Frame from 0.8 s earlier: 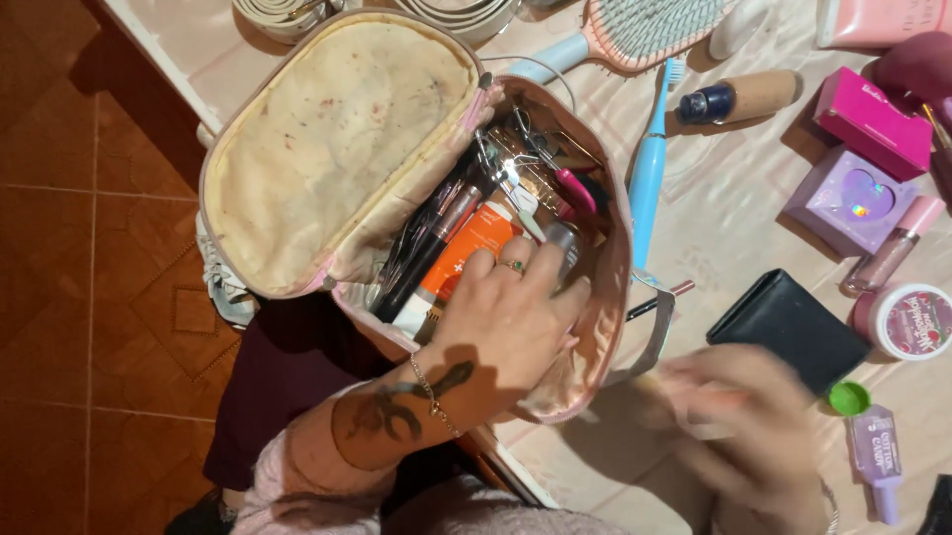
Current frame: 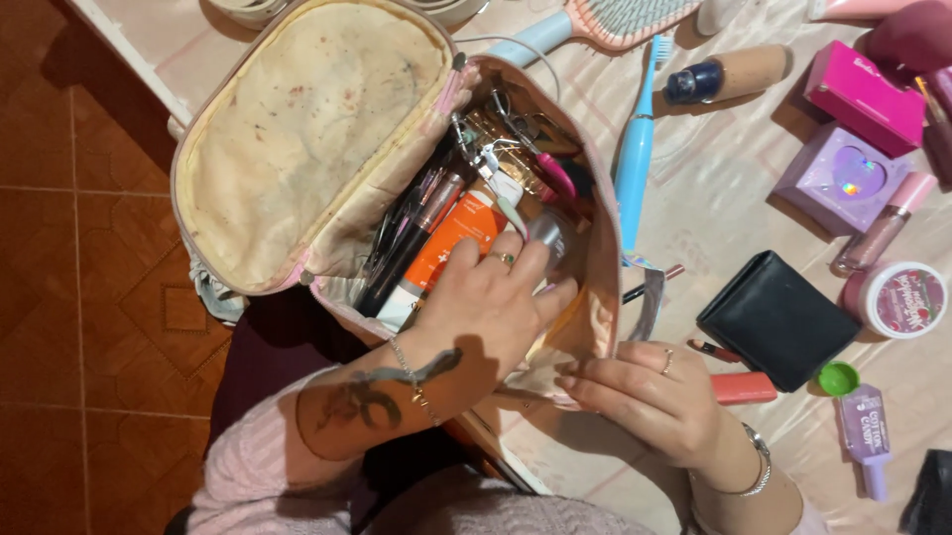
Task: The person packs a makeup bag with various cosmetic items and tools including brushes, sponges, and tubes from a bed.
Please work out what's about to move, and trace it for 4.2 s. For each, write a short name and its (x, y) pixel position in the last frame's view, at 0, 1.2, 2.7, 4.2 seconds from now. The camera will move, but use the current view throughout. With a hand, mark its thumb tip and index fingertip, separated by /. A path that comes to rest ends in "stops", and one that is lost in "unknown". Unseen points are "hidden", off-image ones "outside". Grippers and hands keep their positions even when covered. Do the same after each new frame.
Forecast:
lavender cotton candy tube: (864, 431) (864, 431) (877, 387) hidden
purple heart box: (842, 181) (842, 181) (842, 181) (850, 253)
clear bottle with black cap: (546, 244) hidden (557, 363) (557, 363)
left hand: (532, 317)/(563, 283) (572, 302)/(591, 255) (501, 352)/(502, 303) (487, 339)/(468, 295)
right hand: (590, 407)/(576, 377) (666, 336)/(669, 310) (865, 410)/(897, 374) (775, 317)/outside

